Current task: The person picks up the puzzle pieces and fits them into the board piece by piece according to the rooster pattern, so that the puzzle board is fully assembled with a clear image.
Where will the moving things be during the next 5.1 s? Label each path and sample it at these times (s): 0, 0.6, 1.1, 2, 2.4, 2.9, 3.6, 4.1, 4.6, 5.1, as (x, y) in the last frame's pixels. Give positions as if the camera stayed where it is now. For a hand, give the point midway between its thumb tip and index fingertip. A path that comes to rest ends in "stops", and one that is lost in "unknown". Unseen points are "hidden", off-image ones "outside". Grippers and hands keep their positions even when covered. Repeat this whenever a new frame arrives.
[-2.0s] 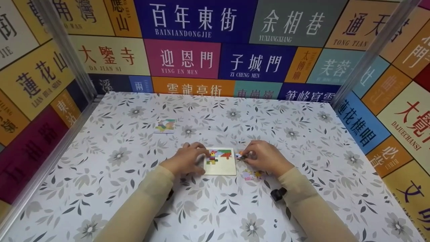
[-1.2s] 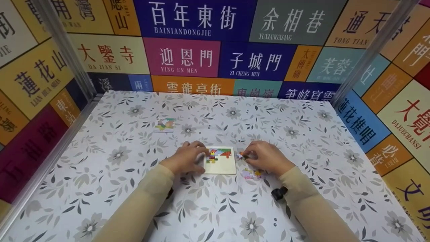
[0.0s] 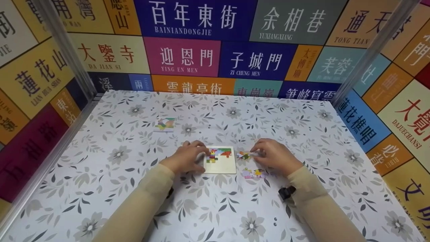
green and purple rooster body puzzle piece: (243, 155) (243, 155) (243, 155) (243, 155) (244, 156) (246, 155) (248, 157) (248, 156) (238, 159) (226, 158)
right hand: (256, 153) (263, 153) (267, 153) (252, 151) (251, 153) (250, 154) (253, 154) (254, 155) (243, 157) (232, 156)

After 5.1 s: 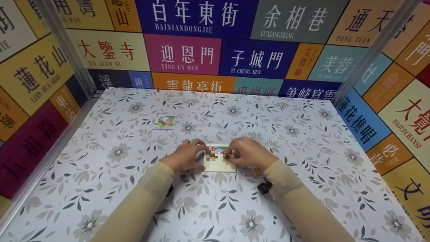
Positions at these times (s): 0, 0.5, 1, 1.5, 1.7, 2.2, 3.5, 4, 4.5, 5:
green and purple rooster body puzzle piece: (226, 156) (219, 157) stops
orange rooster tail puzzle piece: (273, 160) (273, 160) (273, 160) (273, 160) (273, 160) hidden (271, 160) (271, 160) (265, 158) (251, 156)
right hand: (232, 154) (226, 154) (225, 154) (225, 155) (226, 156) (247, 153) (274, 157) (277, 158) (272, 156) (257, 156)

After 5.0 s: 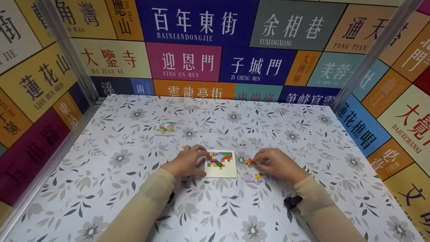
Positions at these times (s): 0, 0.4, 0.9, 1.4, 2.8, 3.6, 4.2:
orange rooster tail puzzle piece: (251, 162) (242, 162) (231, 162) (227, 161) stops
right hand: (258, 161) (250, 162) (240, 163) (235, 163) (233, 163) stops

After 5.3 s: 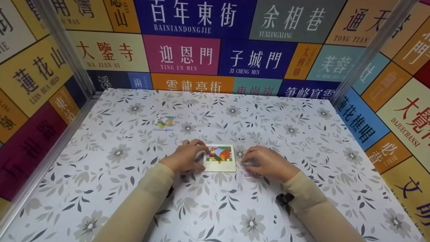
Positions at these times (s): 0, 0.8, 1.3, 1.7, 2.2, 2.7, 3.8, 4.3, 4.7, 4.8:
pink and lilac corner puzzle piece: (248, 174) (247, 173) (244, 172) (237, 167) (222, 165) (211, 165) stops
right hand: (248, 163) (253, 169) (250, 170) (241, 165) (227, 164) (218, 164) stops

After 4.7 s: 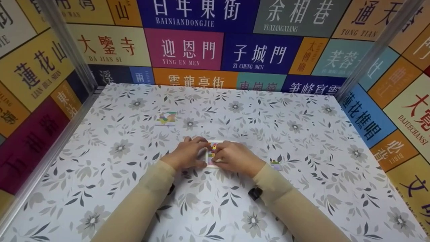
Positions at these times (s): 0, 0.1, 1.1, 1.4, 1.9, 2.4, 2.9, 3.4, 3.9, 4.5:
right hand: (218, 160) (218, 160) (218, 161) (219, 162) (230, 163) (248, 162) (262, 163) (269, 166) (268, 167) (261, 164)

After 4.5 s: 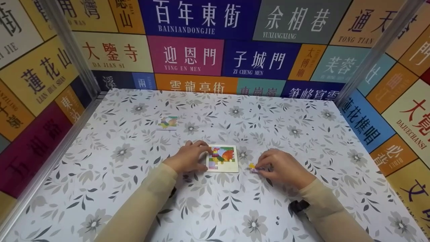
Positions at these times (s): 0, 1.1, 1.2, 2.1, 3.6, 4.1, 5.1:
lilac and yellow rooster feet puzzle piece: (254, 167) (222, 165) stops
right hand: (261, 168) (231, 166) (230, 165) (227, 164) (248, 161) (275, 162) (279, 166)

